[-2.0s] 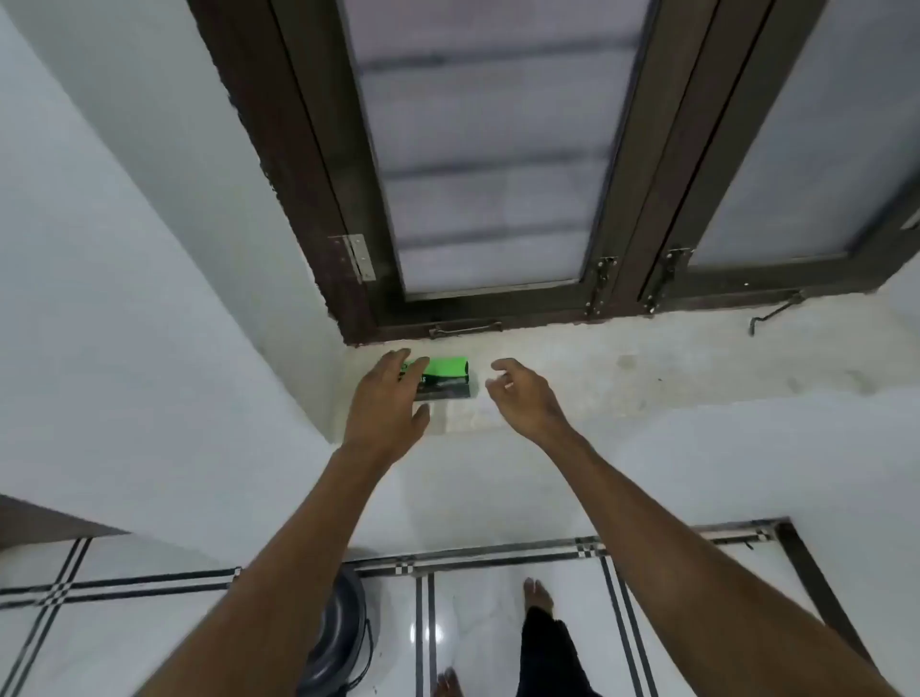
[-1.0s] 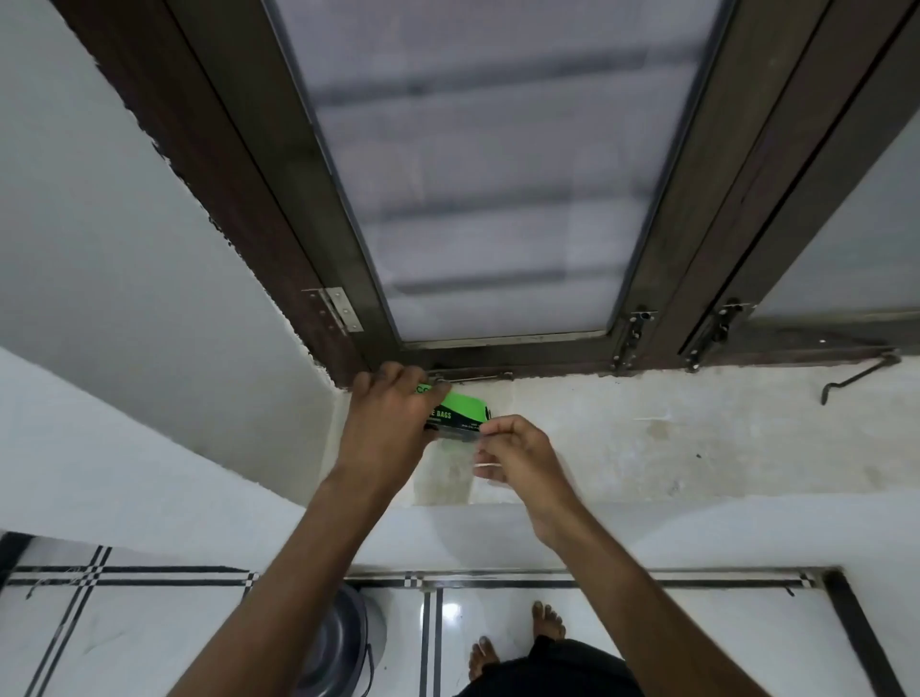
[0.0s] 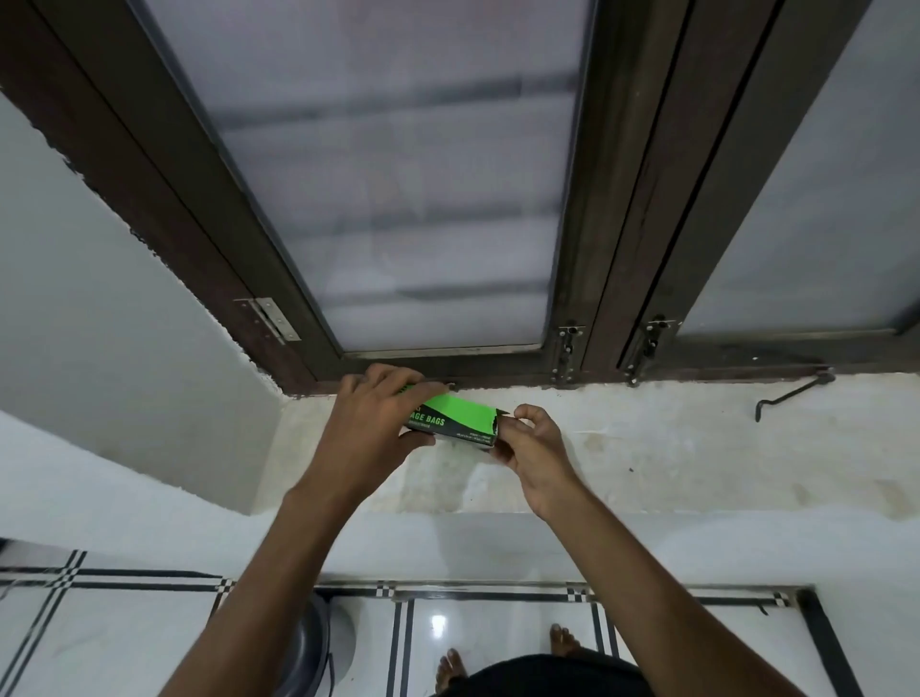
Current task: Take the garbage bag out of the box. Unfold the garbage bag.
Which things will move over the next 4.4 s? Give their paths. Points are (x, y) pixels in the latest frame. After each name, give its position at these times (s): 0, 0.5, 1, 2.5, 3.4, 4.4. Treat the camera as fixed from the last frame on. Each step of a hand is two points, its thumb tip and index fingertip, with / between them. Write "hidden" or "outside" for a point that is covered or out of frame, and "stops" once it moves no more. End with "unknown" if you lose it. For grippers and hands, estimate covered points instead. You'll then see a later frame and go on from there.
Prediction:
green and black garbage bag box: (448, 417) (411, 428) (412, 423) (380, 437) stops
black garbage bag: hidden (547, 432) (526, 434) (574, 415) (666, 417) (655, 422)
left hand: (428, 443)/(439, 385) (397, 456)/(397, 407) (409, 452)/(400, 404) (503, 412)/(496, 417) (523, 408)/(506, 372) (394, 459)/(389, 413)
right hand: (491, 424)/(511, 413) (580, 433)/(582, 425) (544, 424)/(532, 414) (629, 412)/(633, 418) (848, 405)/(847, 387) (454, 409)/(442, 408)

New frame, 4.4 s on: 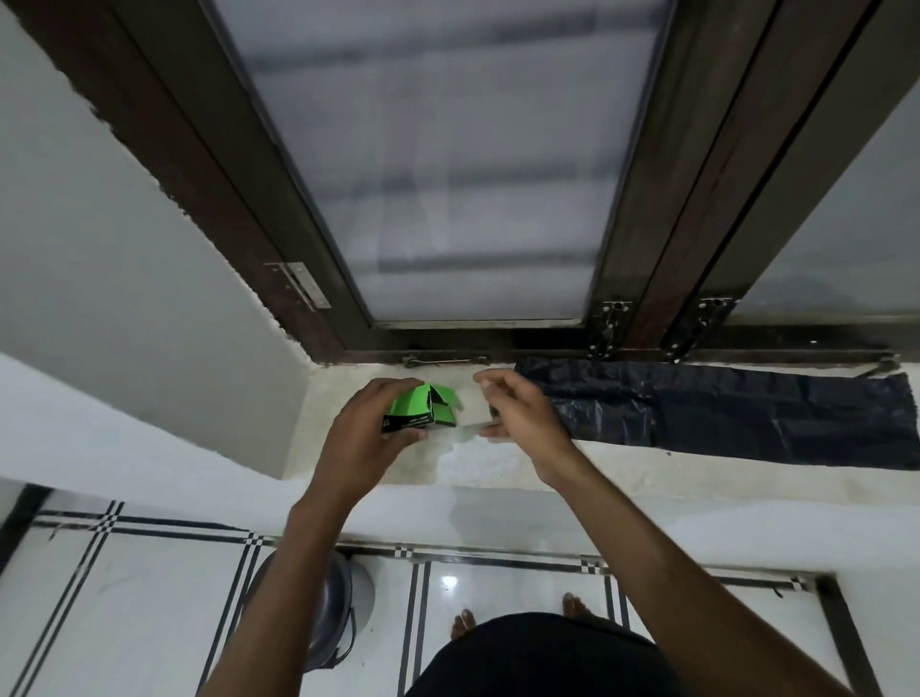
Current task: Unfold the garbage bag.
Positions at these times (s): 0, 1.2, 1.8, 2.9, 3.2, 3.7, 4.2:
green and black garbage bag box: (413, 408) (371, 417) stops
black garbage bag: (714, 411) (714, 411) (717, 405) outside hidden hidden hidden
left hand: (423, 433)/(419, 385) (534, 410)/(539, 393) (816, 464)/(832, 470) outside outside outside outside
right hand: (485, 384)/(472, 382) (715, 393)/(710, 379) (899, 411)/(903, 415) outside outside outside outside

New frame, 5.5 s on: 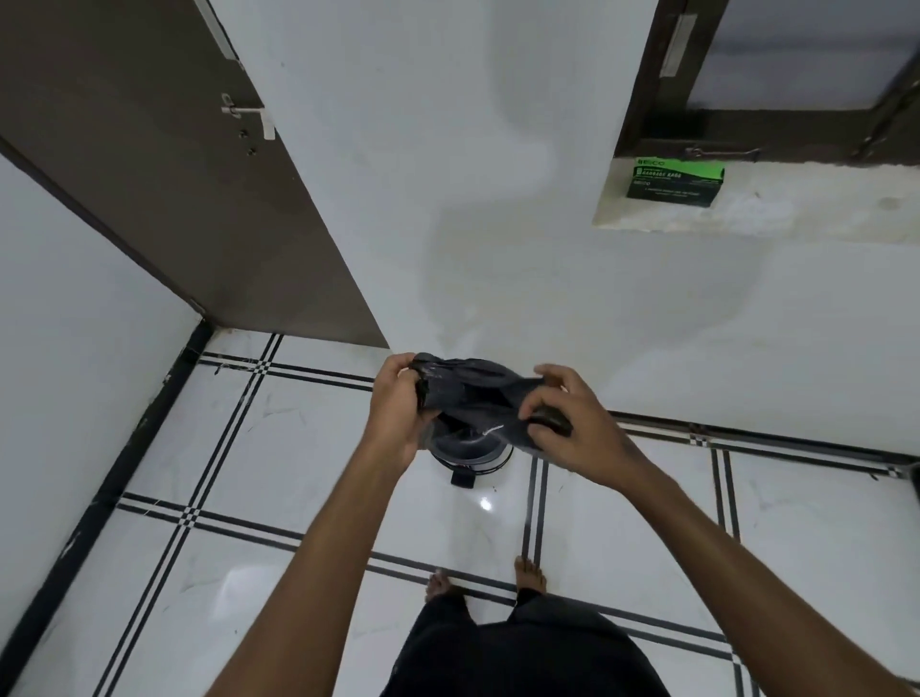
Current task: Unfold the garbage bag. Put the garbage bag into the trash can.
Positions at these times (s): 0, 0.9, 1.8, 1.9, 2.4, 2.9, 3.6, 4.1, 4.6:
black garbage bag: (482, 398) (430, 366) (413, 388) (403, 389) (401, 377) (392, 386) (387, 413) (395, 413) (417, 398)
left hand: (417, 382)/(428, 360) (315, 380)/(342, 369) (331, 372)/(329, 386) (316, 363)/(323, 369) (279, 336)/(288, 340) (272, 381)/(288, 371) (287, 393)/(296, 411) (310, 411)/(300, 409) (360, 393)/(358, 411)
right hand: (534, 431)/(524, 422) (556, 378)/(537, 350) (490, 358)/(529, 340) (481, 363)/(512, 339) (541, 413)/(521, 376) (521, 404)/(521, 392) (513, 411)/(487, 403) (485, 433)/(471, 409) (472, 423)/(465, 404)

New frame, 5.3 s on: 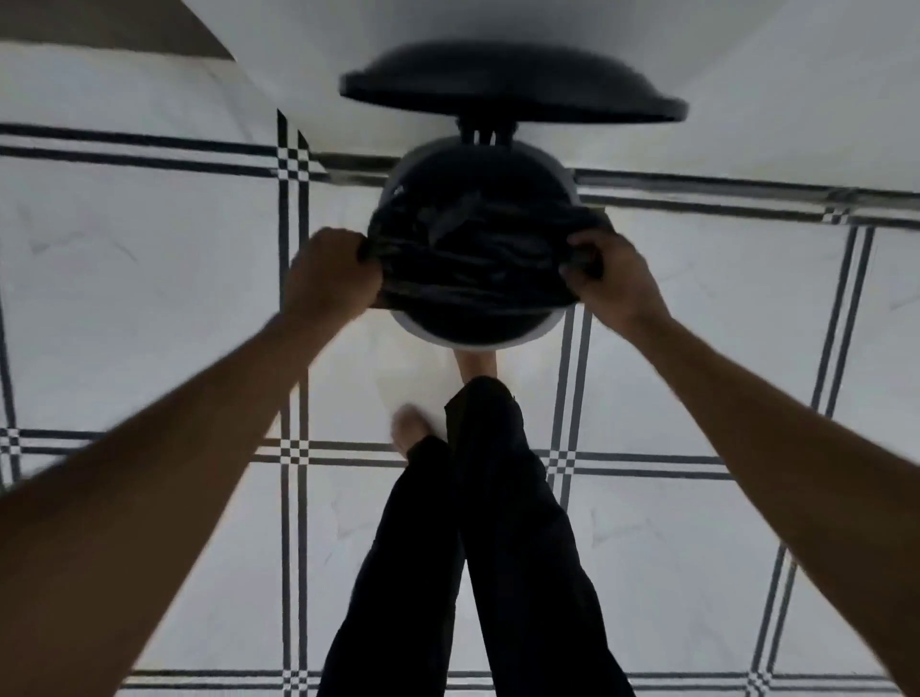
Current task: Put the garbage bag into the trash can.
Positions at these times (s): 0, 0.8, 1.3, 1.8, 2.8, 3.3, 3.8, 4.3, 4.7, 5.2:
black garbage bag: (482, 254) (479, 266) (477, 227) (472, 214) (474, 226) (480, 225) (480, 228) stops
left hand: (376, 253)/(365, 273) (435, 249)/(437, 248) (375, 157)/(387, 156) (396, 398)/(374, 392) (370, 249)/(385, 264) (397, 320)/(390, 307) (401, 331)/(401, 333) (399, 322)/(398, 321) (402, 332)/(406, 329) (422, 344)/(420, 338)
right hand: (567, 272)/(568, 246) (553, 234)/(539, 225) (591, 196)/(566, 173) (588, 209)/(573, 209) (579, 269)/(596, 252) (594, 292)/(576, 274) (569, 300)/(583, 283) (574, 340)/(573, 321) (566, 307)/(563, 304) (562, 323)/(572, 326)

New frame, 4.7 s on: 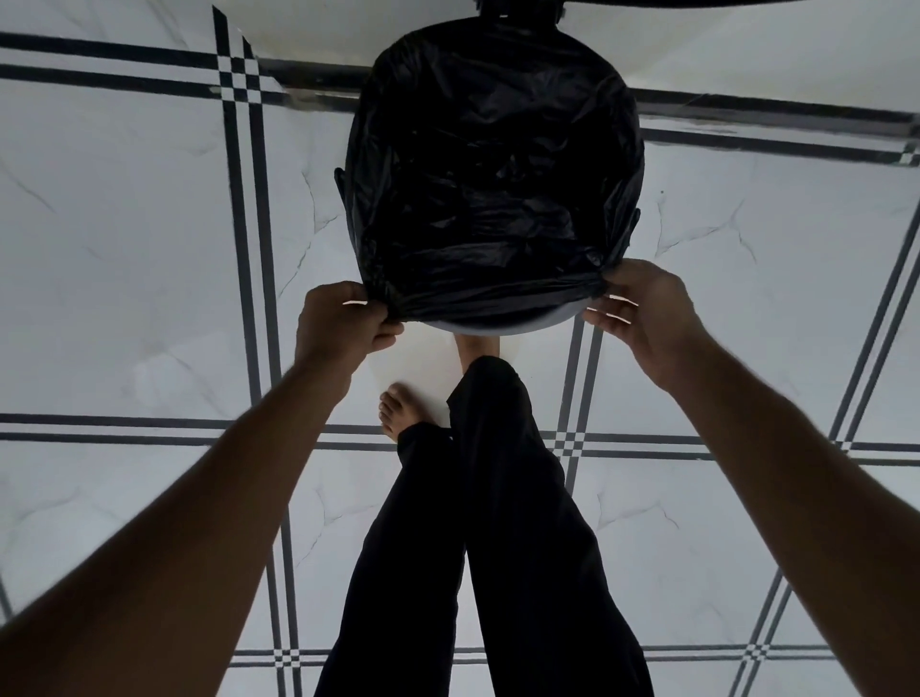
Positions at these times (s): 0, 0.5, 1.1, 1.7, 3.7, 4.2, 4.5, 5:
black garbage bag: (493, 170) (490, 172) (486, 174) (485, 179) (503, 170) (497, 175) (456, 175) (489, 172)
left hand: (379, 309)/(385, 305) (405, 327)/(403, 319) (401, 331)/(396, 326) (401, 322)/(393, 307) (356, 230)/(367, 238) stops
right hand: (599, 276)/(594, 272) (591, 297)/(603, 301) (602, 301)/(601, 278) (585, 301)/(576, 289) (431, 203)/(440, 189) (485, 193)/(509, 183) unknown

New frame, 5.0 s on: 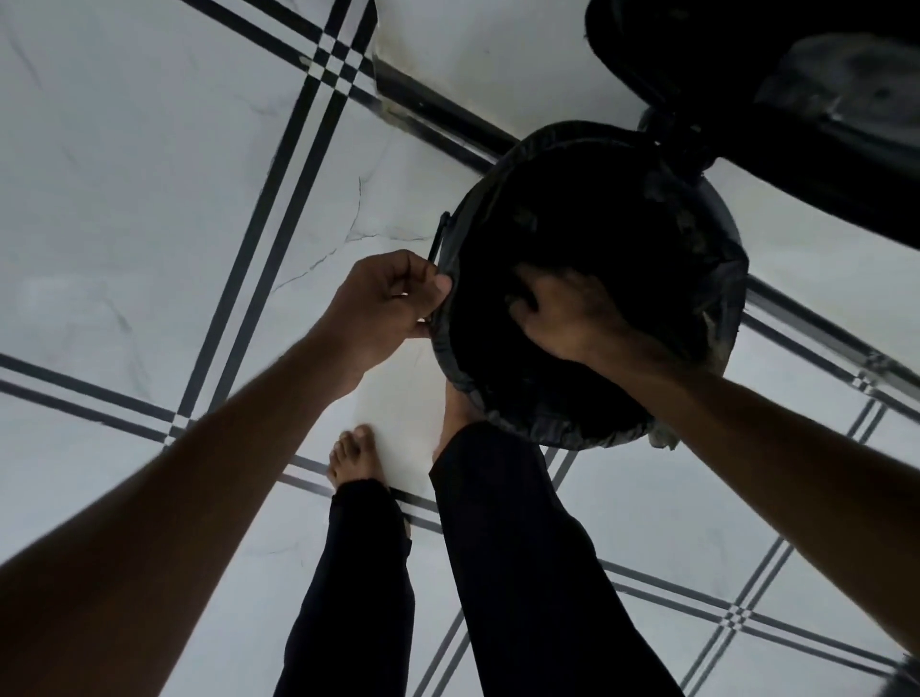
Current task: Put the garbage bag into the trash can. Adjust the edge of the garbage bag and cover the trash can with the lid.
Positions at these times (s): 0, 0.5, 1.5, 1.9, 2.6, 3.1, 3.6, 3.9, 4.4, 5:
left hand: (445, 280)/(446, 293) (444, 281)/(448, 293) (430, 230)/(429, 232) (488, 232)/(493, 170) (471, 225)/(474, 185) (462, 226)/(472, 181) (476, 246)/(465, 183) (446, 300)/(434, 298) (437, 314)/(433, 309) (439, 313)/(441, 310)
right hand: (510, 298)/(511, 265) (484, 293)/(496, 270) (689, 287)/(687, 254) (717, 224)/(706, 203) (723, 235)/(726, 234) (704, 227)/(693, 235) (721, 349)/(716, 351) (701, 379)/(707, 378) (670, 398)/(698, 393) (664, 401)/(675, 397)

